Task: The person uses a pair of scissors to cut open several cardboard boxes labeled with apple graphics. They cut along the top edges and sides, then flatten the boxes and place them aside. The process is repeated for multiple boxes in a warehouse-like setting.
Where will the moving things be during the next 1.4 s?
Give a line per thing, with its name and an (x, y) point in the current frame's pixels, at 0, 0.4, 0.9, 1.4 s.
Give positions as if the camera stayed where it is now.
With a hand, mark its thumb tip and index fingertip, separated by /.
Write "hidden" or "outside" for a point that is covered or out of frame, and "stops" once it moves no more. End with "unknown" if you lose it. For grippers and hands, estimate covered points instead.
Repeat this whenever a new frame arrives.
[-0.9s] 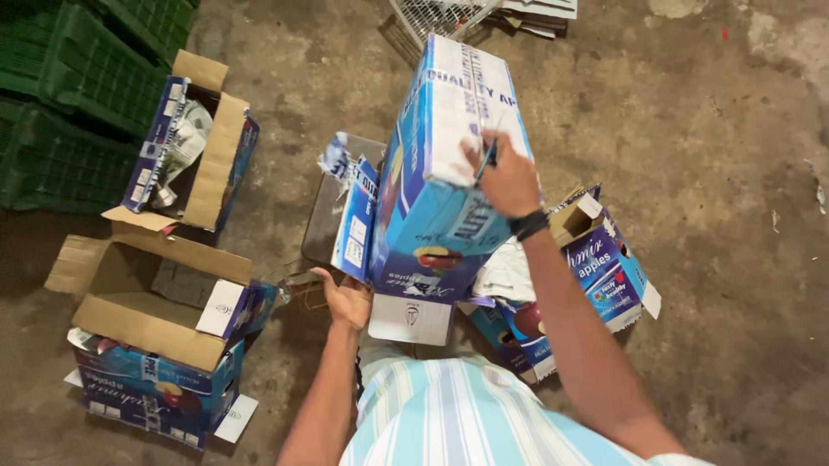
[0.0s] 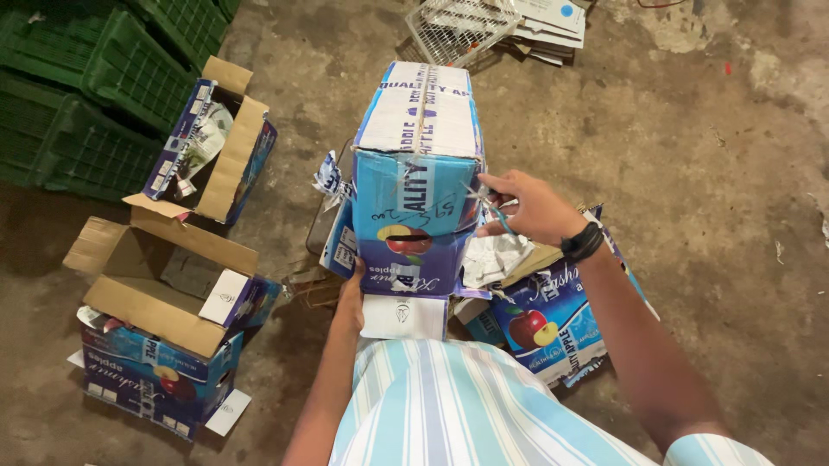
blue-handled scissors: (490, 206) (482, 182) (473, 197) (475, 238)
left hand: (358, 260)/(378, 264) (366, 269)/(386, 272) (382, 279)/(398, 283) (376, 279)/(386, 280)
right hand: (479, 236)/(475, 178) (469, 210)/(482, 171) (451, 191)/(443, 191) (452, 263)/(490, 224)

